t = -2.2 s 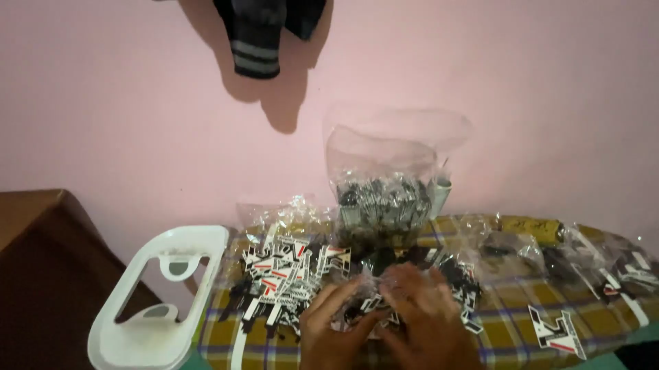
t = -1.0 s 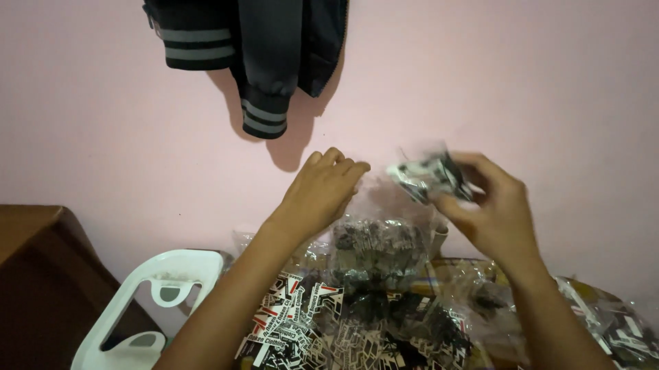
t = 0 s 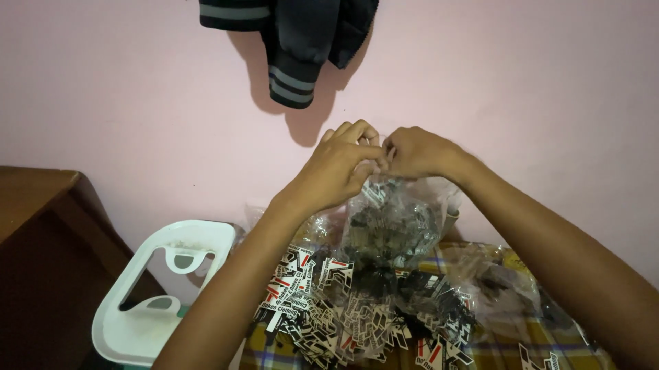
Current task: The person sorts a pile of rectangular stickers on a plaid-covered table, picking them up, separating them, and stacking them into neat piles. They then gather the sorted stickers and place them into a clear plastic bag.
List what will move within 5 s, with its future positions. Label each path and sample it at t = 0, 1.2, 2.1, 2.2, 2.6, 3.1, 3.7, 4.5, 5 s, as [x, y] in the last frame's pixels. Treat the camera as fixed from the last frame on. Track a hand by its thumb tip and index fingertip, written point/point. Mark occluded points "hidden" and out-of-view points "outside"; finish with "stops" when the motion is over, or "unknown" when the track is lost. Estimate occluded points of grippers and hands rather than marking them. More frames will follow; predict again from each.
small clear packet of stickers: [382, 186] [373, 195] [371, 188] stops
left hand: [373, 172]/[377, 174] [354, 175]/[358, 162] [386, 205]/[358, 155] [386, 219]/[354, 160] [375, 256]/[341, 177] [346, 261]/[338, 243] [369, 358]/[363, 351] [376, 357]/[384, 311] [308, 289]/[316, 284]
right hand: [386, 169]/[388, 171] [359, 182]/[374, 186] [383, 175]/[381, 175] [381, 181]/[382, 184] [387, 160]/[397, 159] [481, 296]/[472, 272] [445, 324]/[453, 288] [467, 307]/[478, 284] [416, 349]/[410, 318]

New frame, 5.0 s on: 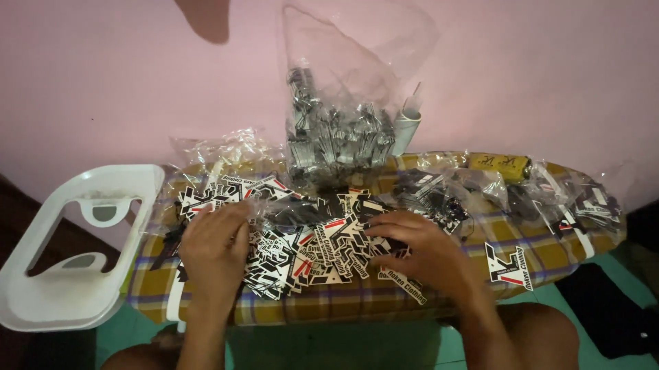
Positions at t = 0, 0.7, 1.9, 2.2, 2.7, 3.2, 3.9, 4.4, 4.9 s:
stack of logo stickers: hidden hidden [341, 188] [329, 189] [296, 195] [303, 185] [307, 206] [297, 192] [309, 203]
left hand: [244, 218]/[251, 209] [323, 270]/[338, 259] [353, 218]/[333, 210] [344, 204]/[332, 198] [301, 195]/[283, 197] [316, 200]/[313, 172] [316, 204]/[320, 192] [298, 198]/[292, 201] [319, 206]/[315, 210]
right hand: [373, 262]/[366, 233] [361, 258]/[351, 245] [359, 206]/[365, 189] [335, 229]/[340, 192] [363, 237]/[358, 205] [358, 229]/[357, 217] [333, 233]/[337, 221] [318, 249]/[332, 194] [330, 229]/[324, 250]

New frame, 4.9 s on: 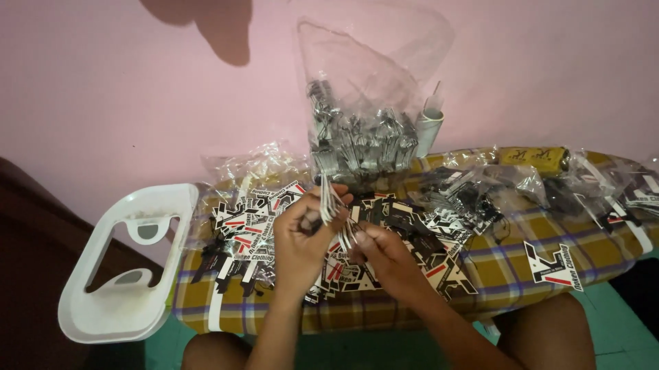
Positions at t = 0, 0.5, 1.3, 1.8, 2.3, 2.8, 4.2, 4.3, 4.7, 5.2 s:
stack of logo stickers: [336, 211] [323, 218] [316, 204] [330, 208] [345, 215] [329, 206] [344, 213] [346, 213] [350, 216] [345, 219]
left hand: [346, 214]/[342, 218] [334, 221]/[337, 197] [309, 200]/[307, 204] [335, 210]/[324, 214] [352, 210]/[343, 223] [331, 204]/[318, 218] [345, 222]/[331, 217] [348, 219]/[332, 214] [352, 219]/[333, 223] [353, 223]/[333, 229]
right hand: [358, 235]/[353, 257] [369, 250]/[351, 203] [360, 243]/[352, 225] [378, 231]/[368, 234] [373, 233]/[368, 223] [380, 232]/[374, 234] [359, 242]/[360, 218] [359, 247]/[362, 218] [358, 256]/[366, 221] [359, 257]/[366, 216]

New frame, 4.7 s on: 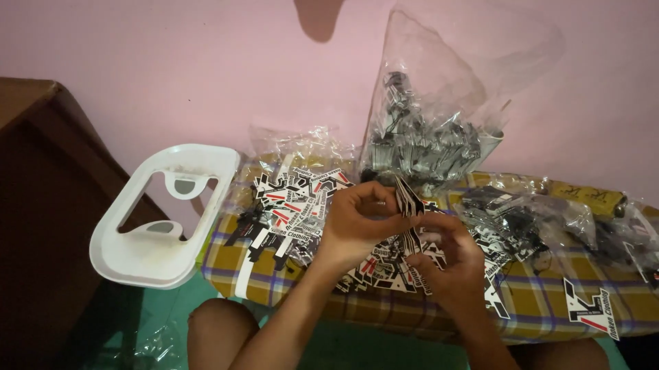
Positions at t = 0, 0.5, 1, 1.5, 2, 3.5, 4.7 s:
stack of logo stickers: [410, 215] [402, 216] [412, 219] [421, 249] [381, 200] [382, 195] [369, 193]
left hand: [417, 218]/[396, 218] [412, 222]/[391, 224] [423, 226]/[412, 221] [430, 258]/[418, 246] [397, 214]/[391, 203] [394, 209]/[394, 198] [381, 204]/[377, 196]
right hand: [407, 256]/[418, 223] [408, 257]/[421, 218] [421, 245]/[429, 229] [410, 272]/[430, 261] [474, 258]/[467, 248] [458, 259]/[450, 224] [473, 210]/[473, 198]

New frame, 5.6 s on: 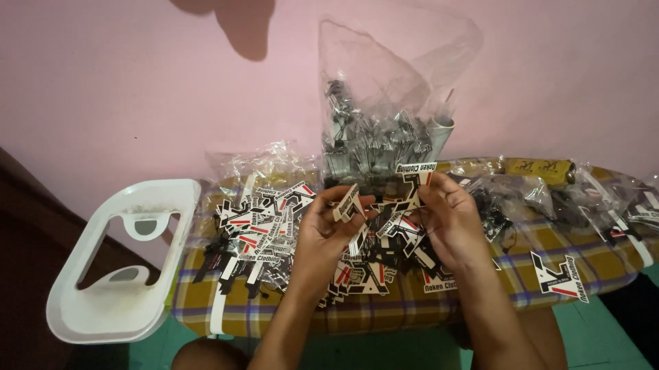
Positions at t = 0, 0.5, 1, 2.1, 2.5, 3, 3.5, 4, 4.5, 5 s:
stack of logo stickers: [348, 207] [340, 213] [330, 217] [306, 202] [308, 205] [360, 234] [348, 215] [339, 213] [323, 210] [300, 206]
K logo sticker: [414, 186] [346, 203] [330, 214] hidden hidden hidden hidden hidden hidden hidden
K logo sticker: hidden hidden hidden hidden hidden hidden [399, 219] [407, 206] [429, 191] [429, 202]
left hand: [361, 218]/[353, 195] [348, 216]/[345, 181] [346, 229]/[338, 186] [312, 200]/[295, 164] [317, 206]/[301, 173] [374, 249]/[365, 203] [366, 220]/[356, 183] [353, 223]/[345, 184] [331, 212]/[325, 176] [305, 214]/[296, 177]
right hand: [426, 189]/[421, 178] [362, 208]/[358, 184] [347, 221]/[361, 211] [333, 237]/[334, 225] [328, 263]/[332, 241] [368, 248]/[364, 207] [397, 230]/[396, 207] [421, 206]/[419, 188] [442, 190]/[444, 171] [385, 230]/[376, 211]

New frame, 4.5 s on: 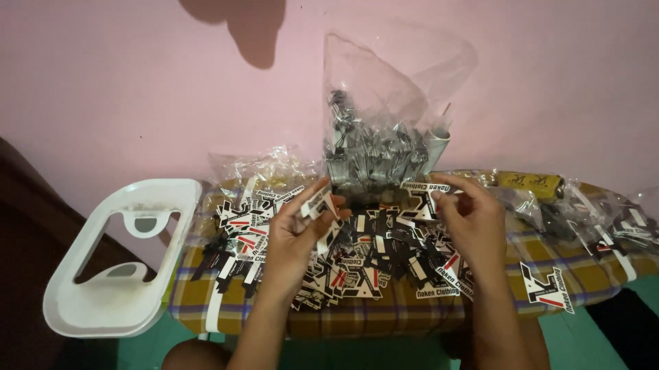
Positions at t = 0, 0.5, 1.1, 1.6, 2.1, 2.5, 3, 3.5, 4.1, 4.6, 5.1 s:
stack of logo stickers: [322, 214] [301, 209] [306, 214] [357, 220] [348, 218] [356, 226] [355, 221] [361, 229] [333, 216] [365, 232] [335, 224]
K logo sticker: hidden hidden [400, 194] [406, 187] [426, 185] [415, 184] [378, 190] [381, 196] [347, 170] [381, 196] [407, 194]
left hand: [330, 216]/[326, 182] [306, 217]/[298, 180] [314, 219]/[308, 180] [370, 235]/[367, 196] [363, 229]/[357, 195] [369, 245]/[371, 206] [369, 234]/[369, 202] [373, 240]/[374, 212] [333, 227]/[335, 199] [374, 258]/[375, 223] [348, 231]/[350, 202]
right hand: [436, 200]/[439, 182] [380, 237]/[373, 218] [420, 198]/[408, 189] [409, 201]/[414, 190] [415, 195]/[435, 212] [397, 202]/[413, 209] [385, 218]/[385, 199] [383, 224]/[381, 206] [407, 204]/[407, 194] [387, 219]/[390, 189] [408, 206]/[410, 198]

